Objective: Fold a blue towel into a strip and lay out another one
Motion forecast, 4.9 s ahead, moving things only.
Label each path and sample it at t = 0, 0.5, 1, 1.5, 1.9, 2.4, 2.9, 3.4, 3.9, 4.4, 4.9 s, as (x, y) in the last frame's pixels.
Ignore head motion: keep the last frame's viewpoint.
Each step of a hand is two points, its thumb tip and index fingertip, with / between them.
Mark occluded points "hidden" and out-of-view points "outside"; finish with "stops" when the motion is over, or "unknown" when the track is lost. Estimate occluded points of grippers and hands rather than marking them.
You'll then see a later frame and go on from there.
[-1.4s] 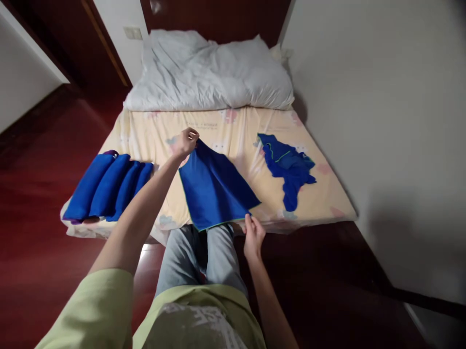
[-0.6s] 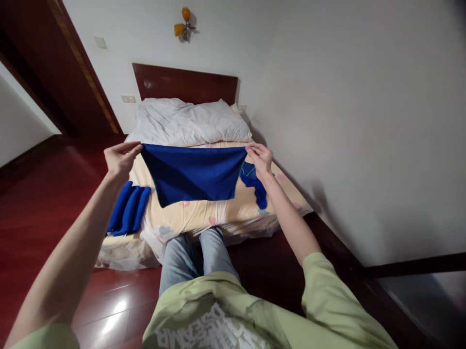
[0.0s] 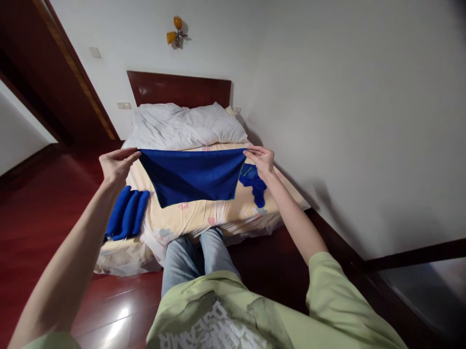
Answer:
royal blue towel with green trim: (194, 174) (203, 202) (197, 199) (197, 183) (197, 201) stops
left hand: (144, 151)/(135, 148) (146, 193)/(142, 189) (159, 176)/(155, 174) (165, 201)/(162, 197) (171, 222)/(170, 223) (168, 227)/(167, 227) (167, 227)/(167, 230) (171, 215)/(170, 220) (177, 223)/(178, 218) (187, 226)/(181, 216) (178, 230)/(175, 220)
right hand: (242, 151)/(246, 147) (254, 183)/(257, 178) (229, 168)/(233, 166) (227, 191)/(231, 188) (224, 212)/(227, 213) (225, 213)/(228, 214) (227, 213)/(228, 216) (226, 214)/(228, 218) (227, 212)/(228, 214) (206, 218)/(206, 209) (217, 218)/(218, 209)

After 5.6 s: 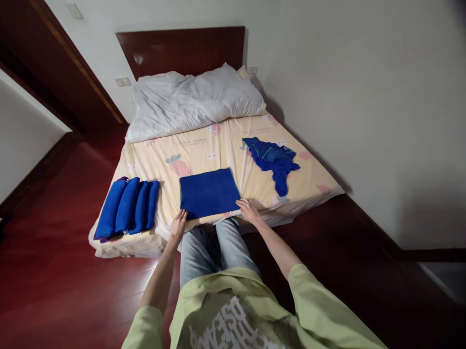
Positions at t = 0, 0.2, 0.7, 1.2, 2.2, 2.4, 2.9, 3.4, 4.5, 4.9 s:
left hand: (182, 220)/(188, 210) (182, 220)/(188, 211) (177, 230)/(186, 219) (179, 223)/(183, 218) (181, 215)/(181, 219) (182, 213)/(181, 216) (182, 212)/(181, 214) (181, 208)/(180, 210) (189, 215)/(193, 205) (185, 225)/(191, 215)
right hand: (241, 208)/(233, 202) (239, 209)/(232, 202) (246, 210)/(239, 208) (245, 207)/(239, 206) (241, 199)/(243, 202) (241, 199)/(243, 201) (240, 199)/(242, 201) (242, 198)/(242, 198) (237, 205)/(230, 197) (241, 210)/(233, 204)

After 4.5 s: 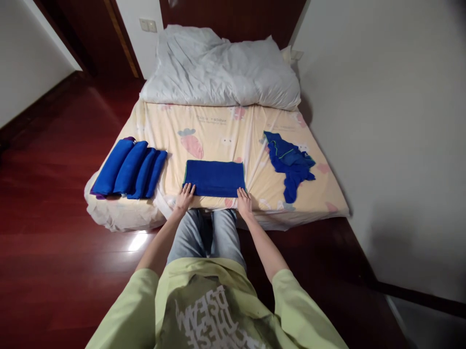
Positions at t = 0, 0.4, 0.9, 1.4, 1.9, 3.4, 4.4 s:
left hand: (190, 195)/(196, 185) (184, 203)/(192, 195) (181, 197)/(184, 193) (183, 194)/(183, 196) (182, 190)/(181, 196) (184, 200)/(193, 190) (181, 192)/(180, 196)
right hand: (240, 198)/(236, 188) (243, 204)/(237, 196) (246, 201)/(241, 195) (246, 197)/(245, 196) (245, 190)/(247, 196) (244, 203)/(236, 194) (246, 193)/(247, 198)

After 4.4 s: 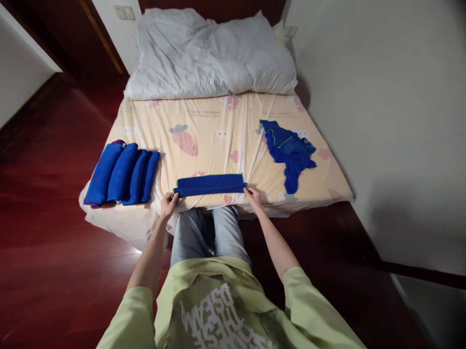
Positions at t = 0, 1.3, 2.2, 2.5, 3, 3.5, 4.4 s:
royal blue towel with green trim: (210, 185) (210, 189) (210, 189) (209, 186) (209, 182) (210, 180) (177, 183)
left hand: (177, 194)/(177, 198) (180, 196)/(177, 195) (178, 199)/(184, 190) (180, 190)/(179, 184) (180, 182)/(176, 180) (186, 188)/(187, 186) (169, 213)/(173, 210)
right hand: (245, 188)/(246, 193) (243, 189)/(246, 190) (241, 192)/(236, 186) (239, 185)/(240, 184) (238, 179)/(241, 180) (236, 184)/(231, 180) (200, 159)/(196, 159)

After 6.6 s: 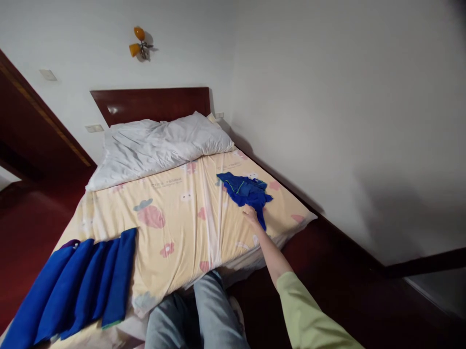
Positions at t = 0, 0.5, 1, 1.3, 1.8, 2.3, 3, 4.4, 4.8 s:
teal-blue towel with green trim: (241, 187) (240, 186) (237, 197) (230, 237) (213, 284) (209, 291) (207, 304) (219, 310) (195, 312)
right hand: (244, 212)/(244, 205) (235, 194)/(237, 190) (246, 223)/(249, 213) (238, 278)/(238, 279) outside outside/(204, 338) outside (253, 276)/(270, 290) (248, 252)/(264, 258)

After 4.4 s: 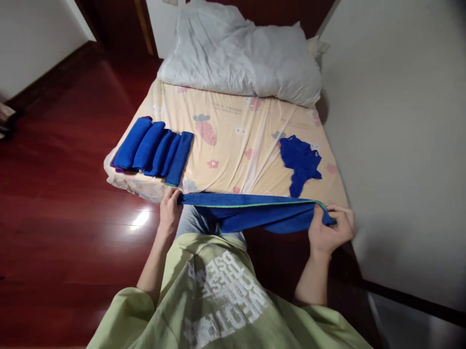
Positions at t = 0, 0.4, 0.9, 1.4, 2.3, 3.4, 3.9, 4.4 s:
teal-blue towel with green trim: (255, 211) (238, 204) (213, 184) (229, 169) (269, 168) (243, 158) (239, 169) (238, 168)
left hand: (179, 203)/(185, 196) (166, 187)/(167, 184) (136, 128)/(137, 136) unknown
right hand: (316, 203)/(321, 218) (305, 191)/(314, 202) (292, 199)/(294, 199) (322, 173)/(320, 173) (378, 160)/(379, 161) (298, 186)/(294, 185) (285, 201)/(281, 201) (284, 196)/(279, 193)

